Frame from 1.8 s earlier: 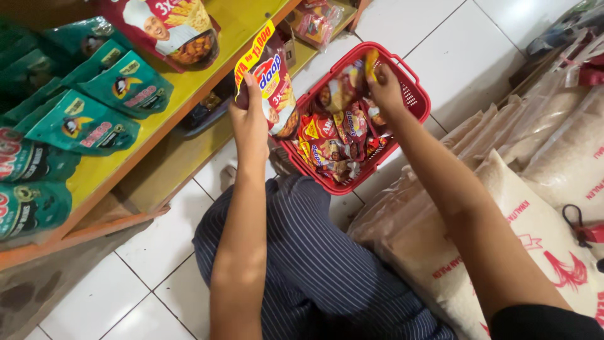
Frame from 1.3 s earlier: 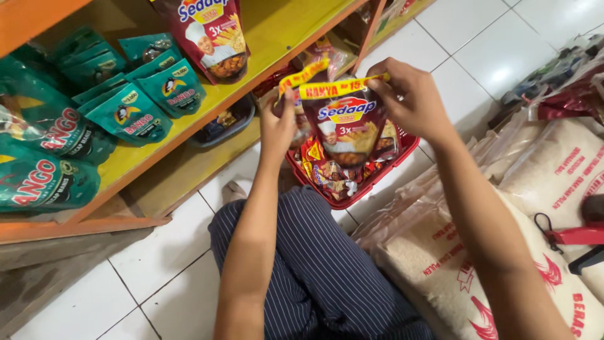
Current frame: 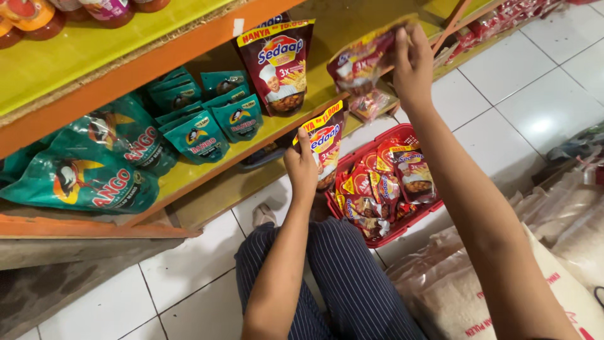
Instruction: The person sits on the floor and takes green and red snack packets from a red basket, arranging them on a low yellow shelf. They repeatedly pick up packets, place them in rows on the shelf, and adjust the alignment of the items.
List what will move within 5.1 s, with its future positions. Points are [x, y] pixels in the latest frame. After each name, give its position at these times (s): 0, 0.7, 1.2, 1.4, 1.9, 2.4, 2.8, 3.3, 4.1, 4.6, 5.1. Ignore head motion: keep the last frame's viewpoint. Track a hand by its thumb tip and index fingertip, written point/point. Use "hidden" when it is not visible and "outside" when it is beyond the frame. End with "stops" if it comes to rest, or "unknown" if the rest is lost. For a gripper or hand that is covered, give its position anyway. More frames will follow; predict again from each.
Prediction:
maroon Sedaap sauce pouch: [324, 144] [326, 145] [321, 141] [322, 141] [328, 141] [363, 73] [341, 46] [342, 42] [334, 54] stops
maroon Sedaap sauce pouch: [368, 59] [339, 41] [335, 17] [330, 23] [327, 34] [327, 34] hidden hidden hidden hidden hidden
maroon Sedaap sauce pouch: [413, 174] [413, 174] [413, 174] [413, 174] [413, 174] [413, 174] [413, 174] [413, 174] [417, 165] [411, 161] [409, 145]
left hand: [302, 130]/[316, 144] [303, 129]/[318, 145] [298, 126]/[315, 140] [298, 126]/[314, 139] [309, 124]/[319, 133] [314, 125]/[321, 117] [311, 123]/[323, 119] [318, 121]/[330, 120] [350, 128]/[354, 127] [392, 131]/[390, 128] [377, 132]/[361, 120]
right hand: [400, 34]/[394, 39] [324, 77]/[372, 35] [322, 53]/[364, 18] [317, 56]/[353, 24] [351, 117]/[349, 122] [400, 35]/[392, 44] [366, 20]/[378, 3] [332, 77]/[367, 44] [412, 139]/[418, 131] [404, 171]/[424, 166] [410, 136]/[416, 132]

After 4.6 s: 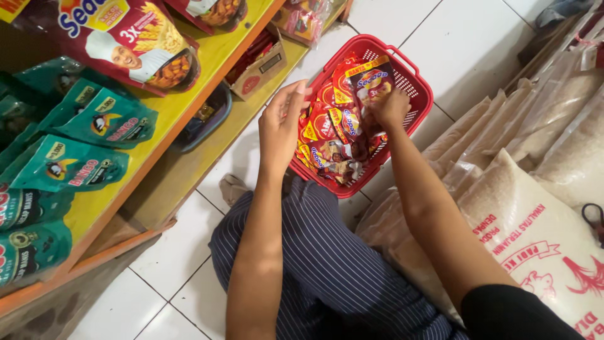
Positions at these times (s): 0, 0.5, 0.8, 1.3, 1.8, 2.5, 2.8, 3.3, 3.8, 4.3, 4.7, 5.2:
maroon Sedaap sauce pouch: [373, 90] [353, 84] [280, 99] [217, 133] [258, 111] [267, 86] outside outside outside stops
left hand: [300, 91]/[304, 82] [291, 92]/[273, 79] [270, 93]/[266, 70] [217, 100]/[219, 85] [238, 90]/[241, 80] [258, 92]/[252, 74] [241, 84]/[243, 62] [249, 85]/[267, 77] [265, 93]/[272, 83] [300, 131]/[296, 102] [301, 133]/[302, 112] [307, 124]/[309, 103]
right hand: [371, 102]/[392, 89] [358, 65]/[364, 57] [332, 66]/[337, 20] [278, 102]/[272, 58] [306, 51]/[307, 53] [298, 60]/[296, 53] outside outside [376, 35]/[397, 18] [368, 163]/[381, 136] [368, 164]/[384, 132] [376, 153]/[390, 127]

